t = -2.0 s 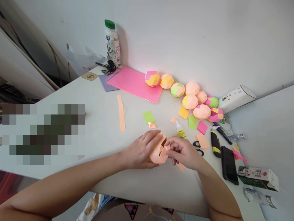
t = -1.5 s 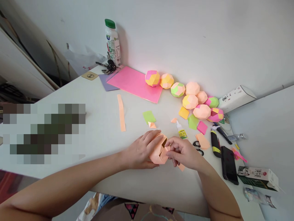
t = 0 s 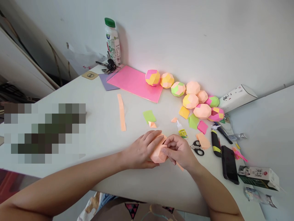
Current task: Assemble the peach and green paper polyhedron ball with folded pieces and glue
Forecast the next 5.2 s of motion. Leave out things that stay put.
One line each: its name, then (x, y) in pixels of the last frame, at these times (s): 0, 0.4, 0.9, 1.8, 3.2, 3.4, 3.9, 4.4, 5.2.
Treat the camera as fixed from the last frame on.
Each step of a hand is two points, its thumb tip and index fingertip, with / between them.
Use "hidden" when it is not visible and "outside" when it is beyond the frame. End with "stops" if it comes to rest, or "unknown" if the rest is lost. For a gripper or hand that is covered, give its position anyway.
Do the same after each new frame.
peach and green paper polyhedron ball: (159, 151) (159, 149) (158, 150) (159, 148) (159, 148) (159, 147) (160, 148) (160, 149) (162, 144)
left hand: (159, 160)/(166, 138) (161, 164)/(165, 135) (161, 162)/(165, 135) (161, 160)/(164, 135) (161, 158)/(163, 136) (161, 159)/(164, 136) (161, 157)/(164, 138) (159, 157)/(165, 137) (161, 156)/(160, 131)
right hand: (162, 147)/(167, 147) (161, 153)/(163, 143) (161, 154)/(162, 142) (163, 147)/(164, 142) (163, 143)/(166, 144) (163, 143)/(166, 144) (161, 145)/(164, 144) (162, 145)/(163, 141) (185, 128)/(179, 130)

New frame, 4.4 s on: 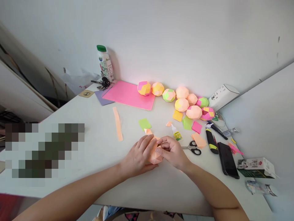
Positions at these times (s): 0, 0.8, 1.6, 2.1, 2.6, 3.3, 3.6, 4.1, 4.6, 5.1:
peach and green paper polyhedron ball: (156, 152) (157, 147) (160, 149) (159, 144) (160, 145) (160, 144) (158, 146) (159, 149) (162, 150) (162, 151)
left hand: (157, 161)/(159, 140) (157, 159)/(154, 135) (157, 164)/(156, 135) (149, 146)/(154, 132) (154, 151)/(154, 133) (153, 150)/(154, 133) (157, 162)/(153, 133) (156, 161)/(154, 136) (157, 162)/(157, 138) (157, 162)/(157, 139)
right hand: (157, 148)/(158, 144) (177, 129)/(172, 131) (173, 146)/(169, 143) (171, 153)/(169, 149) (171, 152)/(169, 147) (173, 149)/(170, 147) (172, 151)/(168, 148) (173, 156)/(170, 151) (171, 161)/(169, 154) (174, 153)/(170, 149)

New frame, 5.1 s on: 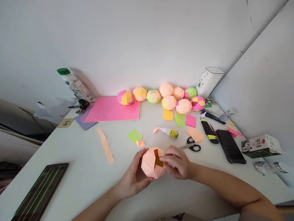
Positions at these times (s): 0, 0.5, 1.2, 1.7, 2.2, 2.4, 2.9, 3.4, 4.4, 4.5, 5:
peach and green paper polyhedron ball: (153, 163) (153, 159) (149, 158) (145, 158) (143, 159) (143, 161) (143, 162) (145, 160) (146, 154) stops
small folded peach paper piece: (156, 130) (155, 130) (154, 129) (154, 136) (149, 146) (149, 151) (148, 159) (149, 159) (139, 186) (138, 190) (155, 190)
left hand: (151, 177)/(147, 149) (150, 172)/(145, 147) (144, 171)/(142, 146) (137, 164)/(140, 143) (132, 163)/(141, 142) (133, 164)/(142, 142) (133, 165)/(141, 143) (136, 165)/(141, 143) (141, 192)/(143, 179) (140, 195)/(143, 189) (157, 193)/(158, 197)
right hand: (165, 163)/(160, 159) (159, 133)/(156, 135) (157, 128)/(156, 131) (159, 138)/(160, 141) (158, 148)/(154, 153) (155, 151)/(152, 152) (155, 156)/(155, 155) (156, 154)/(155, 156) (152, 180)/(151, 189) (150, 188)/(152, 195) (178, 139)/(170, 136)

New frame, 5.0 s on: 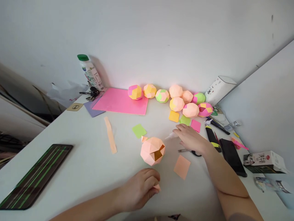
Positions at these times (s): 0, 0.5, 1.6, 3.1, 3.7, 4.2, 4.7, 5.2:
small folded peach paper piece: (157, 187) (152, 182) (153, 179) (153, 179) (154, 178) (154, 178) (154, 175) (154, 172)
glue bottle with yellow label: (176, 134) (188, 133) (146, 170) (145, 166) (149, 164) (148, 164) (159, 155) (158, 149)
left hand: (158, 189)/(157, 194) (157, 183)/(156, 191) (155, 182)/(158, 184) (156, 182)/(159, 184) (155, 181)/(159, 183) (155, 182)/(159, 183) (153, 179)/(158, 181) (150, 172)/(157, 175)
right hand: (182, 141)/(174, 137) (186, 138)/(183, 132) (164, 197)/(161, 163) (159, 186)/(163, 164) (161, 186)/(164, 163) (161, 189)/(163, 163) (169, 171)/(168, 150) (162, 160)/(164, 143)

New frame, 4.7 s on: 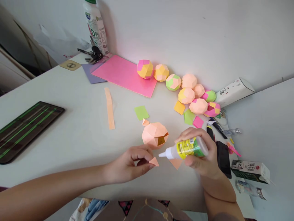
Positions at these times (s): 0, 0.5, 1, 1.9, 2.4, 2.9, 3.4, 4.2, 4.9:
small folded peach paper piece: (154, 162) (154, 159) (155, 159) (154, 158) (154, 158) (153, 153) (148, 147) stops
glue bottle with yellow label: (187, 149) (180, 140) (179, 140) (178, 138) (178, 137) (188, 130) (200, 171) (176, 187) (176, 187)
left hand: (154, 165)/(158, 169) (149, 158)/(157, 162) (151, 160)/(157, 162) (151, 158)/(157, 160) (151, 158)/(157, 161) (148, 155)/(156, 158) (148, 141)/(141, 155) (147, 141)/(141, 158) (148, 141)/(141, 157)
right hand: (186, 167)/(184, 143) (174, 151)/(178, 134) (172, 152)/(176, 134) (174, 150)/(177, 133) (173, 147)/(177, 133) (192, 130)/(187, 125) (203, 208)/(199, 157) (162, 191)/(172, 188) (164, 193)/(171, 187)

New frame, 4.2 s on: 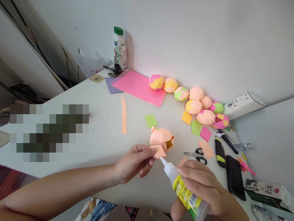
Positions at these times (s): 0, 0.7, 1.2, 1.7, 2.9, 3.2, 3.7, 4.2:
small folded peach paper piece: (158, 152) (159, 152) (159, 153) (159, 152) (160, 153) (161, 157) (162, 165) (161, 162)
glue bottle with yellow label: (185, 192) (185, 193) (202, 173) (191, 180) (207, 143) (191, 126) (187, 128) (188, 129)
left hand: (158, 147)/(151, 163) (159, 147)/(151, 163) (158, 148)/(150, 164) (158, 148)/(150, 164) (159, 148)/(151, 163) (159, 153)/(149, 169) (161, 162)/(148, 174) (163, 164)/(149, 179)
right hand: (170, 199)/(181, 193) (172, 202)/(181, 192) (199, 195)/(201, 161) (182, 201)/(189, 167) (205, 150)/(213, 142) (189, 128)/(197, 130) (184, 130)/(185, 128) (165, 165)/(165, 168)

